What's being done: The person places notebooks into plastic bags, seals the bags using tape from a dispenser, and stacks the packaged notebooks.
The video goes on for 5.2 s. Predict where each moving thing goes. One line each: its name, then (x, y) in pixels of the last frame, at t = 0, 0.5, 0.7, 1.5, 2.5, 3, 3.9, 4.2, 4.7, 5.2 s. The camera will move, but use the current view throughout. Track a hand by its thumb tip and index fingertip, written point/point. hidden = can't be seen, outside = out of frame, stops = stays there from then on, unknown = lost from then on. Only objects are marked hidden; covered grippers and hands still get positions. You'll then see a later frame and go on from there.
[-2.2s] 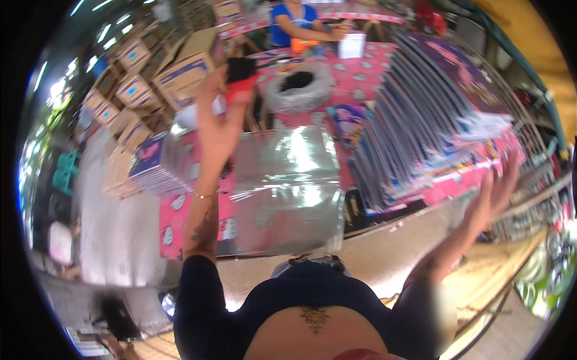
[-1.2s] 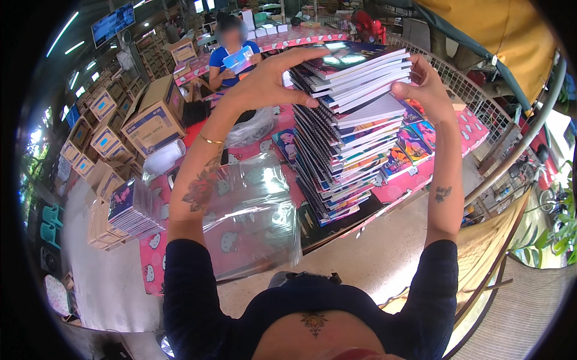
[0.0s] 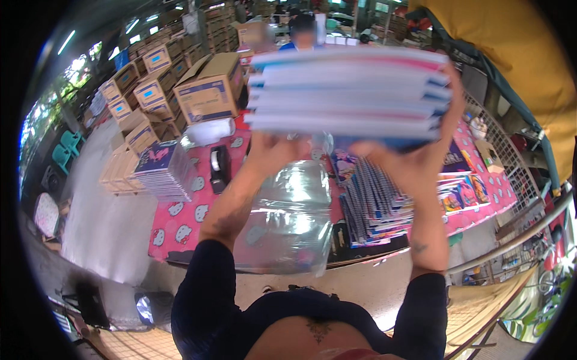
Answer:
bundle of spiral notebooks: (347, 97) (190, 228) (191, 222) (194, 221) (280, 208) stops
clear plastic wrapping sheet: (284, 214) (284, 214) (284, 214) (284, 214) (284, 214) (278, 218) (277, 205) (276, 203) (282, 203) (283, 202)
left hand: (303, 138)/(290, 93) (184, 241)/(175, 221) (186, 234)/(176, 216) (194, 231)/(182, 200) (272, 203)/(256, 210) (248, 258)/(246, 254) (234, 195)/(234, 195) (237, 198)/(237, 198) (281, 175)/(281, 174) (286, 173)/(288, 163)
right hand: (356, 138)/(433, 60) (196, 235)/(202, 201) (193, 227)/(203, 195) (203, 233)/(204, 207) (302, 210)/(307, 216) (299, 261)/(302, 258) (327, 203)/(327, 200) (272, 236)/(271, 215) (266, 240)/(264, 219) (270, 240)/(266, 219)

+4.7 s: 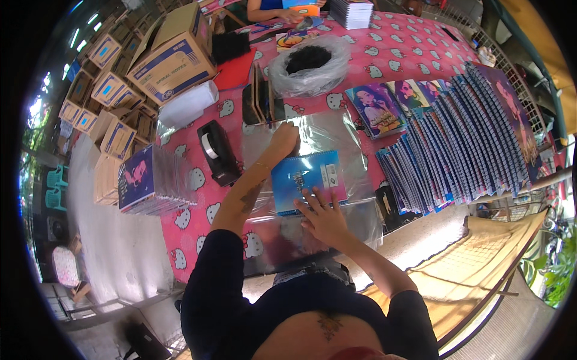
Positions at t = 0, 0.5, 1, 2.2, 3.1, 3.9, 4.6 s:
left hand: (297, 134)/(296, 132) (305, 132)/(304, 118) (301, 125)/(296, 117) (311, 151)/(315, 147) (311, 184)/(310, 177) (213, 175)/(208, 172) (293, 181)/(291, 187)
right hand: (305, 224)/(297, 202) (309, 222)/(299, 202) (307, 218)/(298, 198) (298, 222)/(301, 199) (304, 213)/(303, 189) (328, 210)/(325, 184) (325, 210)/(322, 187)

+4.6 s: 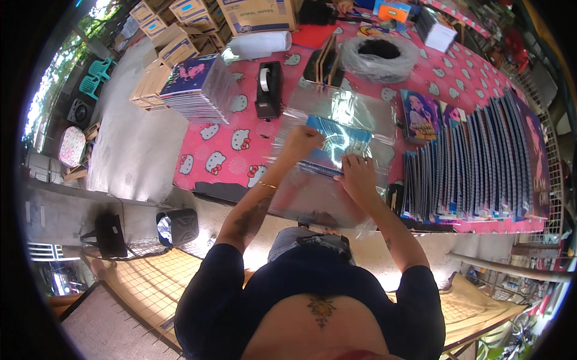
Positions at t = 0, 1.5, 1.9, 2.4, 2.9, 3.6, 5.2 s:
bundle of spiral notebooks: (335, 147) (318, 146) (306, 141) (308, 139) (319, 140) (324, 138) (324, 139)
clear plastic wrapping sheet: (334, 147) (321, 140) (311, 138) (314, 135) (323, 135) (325, 127) (327, 133)
left hand: (323, 137)/(319, 143) (264, 99)/(263, 102) (259, 110)/(257, 110) (287, 102)/(293, 96) (333, 117)/(339, 111) (300, 106)/(305, 83) (263, 98)/(264, 101)
right hand: (337, 179)/(344, 157) (330, 143)/(333, 130) (293, 129)/(298, 109) (298, 130)/(305, 104) (335, 157)/(325, 133) (338, 93)/(332, 79) (336, 118)/(337, 110)

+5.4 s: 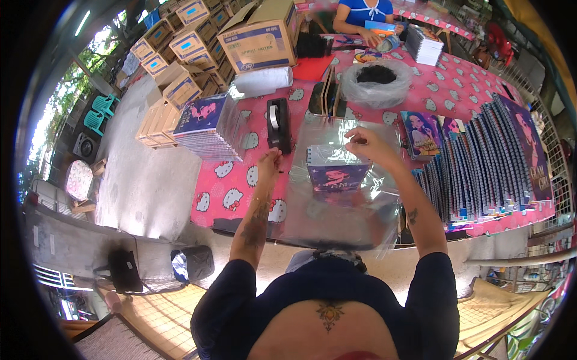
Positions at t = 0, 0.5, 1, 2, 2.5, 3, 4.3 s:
bundle of spiral notebooks: (338, 168) (340, 169) (344, 171) (355, 179) (354, 187) (344, 184) (349, 176)
clear plastic wrapping sheet: (340, 162) (341, 163) (346, 166) (357, 173) (355, 185) (345, 182) (350, 171)
left hand: (274, 147)/(275, 147) (333, 143)/(328, 140) (348, 162)/(343, 135) (304, 138)/(307, 135) (272, 141)/(272, 142) (310, 157)/(317, 149) (313, 147)/(316, 144)
right hand: (347, 148)/(347, 140) (348, 148)/(348, 137) (349, 146)/(356, 126) (381, 162)/(379, 146) (320, 180)/(322, 170) (314, 181)/(318, 163) (356, 183)/(356, 170)

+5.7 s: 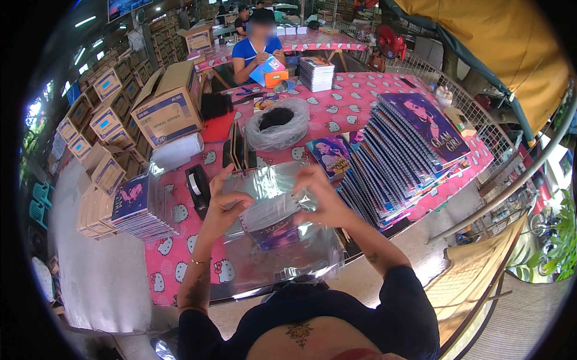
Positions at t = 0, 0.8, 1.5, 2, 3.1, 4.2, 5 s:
left hand: (249, 205)/(250, 200) (244, 203)/(246, 200) (242, 204)/(243, 199) (258, 203)/(260, 198) (276, 224)/(273, 215) (252, 214)/(253, 204) (261, 212)/(262, 204)
right hand: (293, 222)/(296, 193) (279, 231)/(265, 212) (275, 234)/(275, 228) (292, 239)/(269, 215) (271, 195)/(270, 182) (274, 212)/(267, 199) (273, 214)/(255, 193)

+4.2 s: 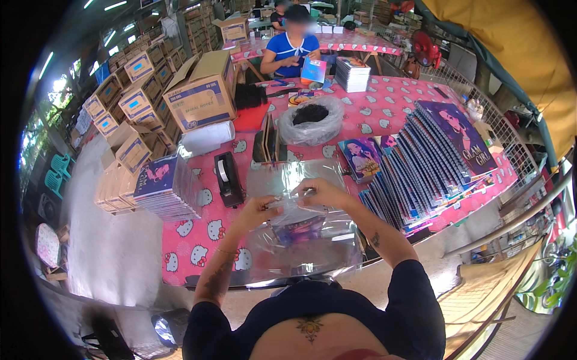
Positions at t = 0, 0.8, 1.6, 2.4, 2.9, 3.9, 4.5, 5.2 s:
bundle of spiral notebooks: (296, 220) (299, 220) (299, 221) (297, 221) (299, 218) (299, 216) (147, 158) (149, 172)
clear plastic wrapping sheet: (294, 214) (298, 215) (298, 216) (297, 215) (299, 213) (299, 214) (147, 158) (149, 172)
left hand: (278, 206)/(280, 196) (287, 204)/(289, 197) (290, 214)/(288, 204) (249, 171)/(247, 174) (229, 196)/(231, 197) (269, 208)/(272, 194) (141, 168)/(136, 180) (211, 156)/(182, 148)
right hand: (300, 206)/(294, 192) (299, 208)/(284, 185) (306, 216)/(305, 206) (302, 200)/(300, 188) (303, 198)/(301, 188) (321, 218)/(322, 189) (292, 198)/(292, 187) (397, 199)/(421, 187)

